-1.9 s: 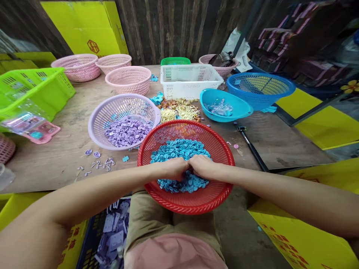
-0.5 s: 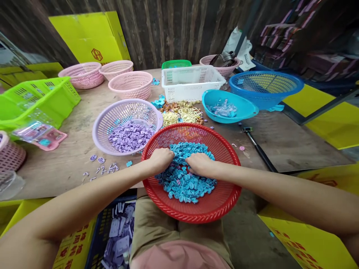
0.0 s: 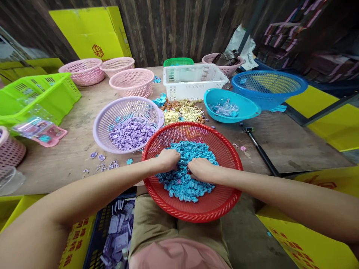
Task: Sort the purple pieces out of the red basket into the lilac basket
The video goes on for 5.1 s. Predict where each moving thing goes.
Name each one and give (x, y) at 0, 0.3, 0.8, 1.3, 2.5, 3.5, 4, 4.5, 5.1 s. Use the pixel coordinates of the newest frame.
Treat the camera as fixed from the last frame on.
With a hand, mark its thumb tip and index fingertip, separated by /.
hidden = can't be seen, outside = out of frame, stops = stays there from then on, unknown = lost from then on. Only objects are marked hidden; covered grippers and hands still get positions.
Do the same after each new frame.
left hand: (175, 169)/(174, 164) (178, 165)/(175, 164) (145, 126)/(153, 128) (167, 159)/(173, 162) (175, 160)/(174, 161) unknown
right hand: (193, 175)/(192, 172) (193, 172)/(195, 172) (160, 134)/(159, 135) (184, 166)/(179, 170) (193, 158)/(191, 158) (186, 155)/(179, 159) (193, 156)/(193, 156) (180, 156)/(179, 157) (184, 158)/(182, 157)

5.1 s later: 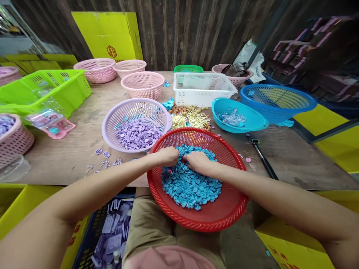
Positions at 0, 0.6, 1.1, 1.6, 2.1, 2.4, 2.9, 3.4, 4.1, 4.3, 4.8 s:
left hand: (173, 161)/(172, 164) (173, 173)/(173, 169) (179, 171)/(176, 169) (142, 124)/(141, 122) (174, 165)/(180, 161) (173, 183)/(175, 185) (176, 166)/(181, 163) (175, 167)/(180, 171) (178, 153)/(180, 153) (182, 151)/(182, 151) (183, 156)/(182, 151)
right hand: (188, 163)/(186, 162) (194, 163)/(190, 162) (194, 158)/(197, 160) (144, 121)/(142, 123) (196, 160)/(186, 164) (199, 152)/(197, 155) (189, 154)/(185, 155) (187, 157)/(185, 157) (188, 158)/(185, 161) (191, 164)/(191, 163) (189, 163)/(186, 158)

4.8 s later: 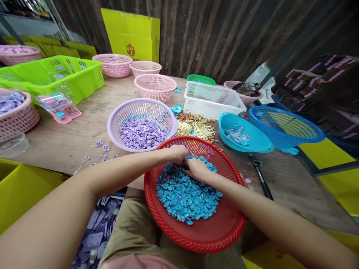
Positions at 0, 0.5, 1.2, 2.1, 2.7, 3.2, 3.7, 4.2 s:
left hand: (182, 164)/(182, 159) (173, 153)/(177, 154) (155, 143)/(164, 141) (115, 148)/(116, 149) (117, 147)/(118, 140) (170, 162)/(173, 162) (178, 149)/(181, 152) (101, 146)/(107, 145)
right hand: (187, 172)/(185, 166) (186, 169)/(181, 164) (185, 172)/(183, 173) (167, 161)/(166, 161) (174, 170)/(170, 170) (177, 172)/(172, 174) (174, 154)/(171, 154) (198, 174)/(192, 179)

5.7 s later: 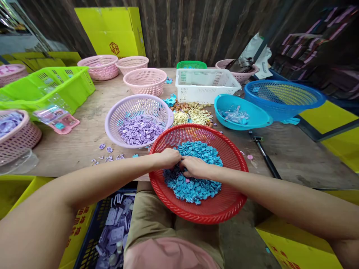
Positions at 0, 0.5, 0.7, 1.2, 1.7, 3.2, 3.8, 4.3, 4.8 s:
pile of blue plastic pieces: (193, 172) (194, 172) (193, 172) (193, 173) (195, 173) (193, 172) (193, 183) (194, 173) (196, 171)
small bunch of purple pieces: hidden hidden hidden hidden hidden hidden (184, 156) (107, 152) (107, 151)
left hand: (172, 168)/(175, 163) (178, 154)/(181, 157) (180, 155)/(183, 157) (183, 157)/(180, 163) unknown
right hand: (185, 175)/(183, 172) (184, 171)/(183, 171) (186, 165)/(187, 167) (188, 162)/(184, 161) (193, 164)/(195, 164) (199, 166)/(198, 169) (185, 147)/(181, 153) (170, 182)/(166, 175) (204, 157)/(202, 160)

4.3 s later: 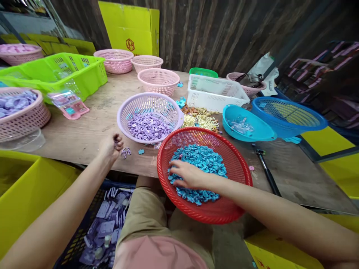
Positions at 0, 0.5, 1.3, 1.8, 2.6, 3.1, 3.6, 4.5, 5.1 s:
small bunch of purple pieces: (117, 142) (115, 142) (113, 149) (113, 149) (113, 149) (113, 149) (113, 149) hidden hidden
left hand: (119, 135)/(117, 136) (120, 141)/(120, 137) (182, 172)/(182, 175) (184, 168)/(188, 170) unknown
right hand: (174, 180)/(170, 173) (209, 161)/(206, 164) (206, 167)/(203, 167) (201, 162)/(201, 165) (193, 169)/(192, 170) (193, 168)/(192, 170) (193, 168)/(193, 170) (198, 151)/(197, 150) (190, 167)/(187, 170)

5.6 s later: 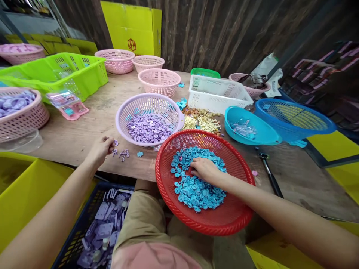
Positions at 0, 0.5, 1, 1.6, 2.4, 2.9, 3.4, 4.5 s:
pile of blue plastic pieces: (198, 179) (199, 178) (200, 178) (199, 179) (198, 177) (195, 179) (195, 180) (186, 174)
left hand: (117, 139)/(114, 142) (136, 141)/(135, 133) (177, 148)/(182, 142) (173, 145)/(175, 139) (109, 141)/(109, 139) (152, 144)/(153, 133) (161, 158)/(164, 146) (160, 157)/(164, 144)
right hand: (193, 172)/(193, 171) (191, 169)/(189, 170) (178, 167)/(174, 167) (177, 160)/(175, 161) (192, 180)/(186, 169) (186, 171)/(183, 162) (213, 204)/(200, 213) (210, 172)/(201, 159)

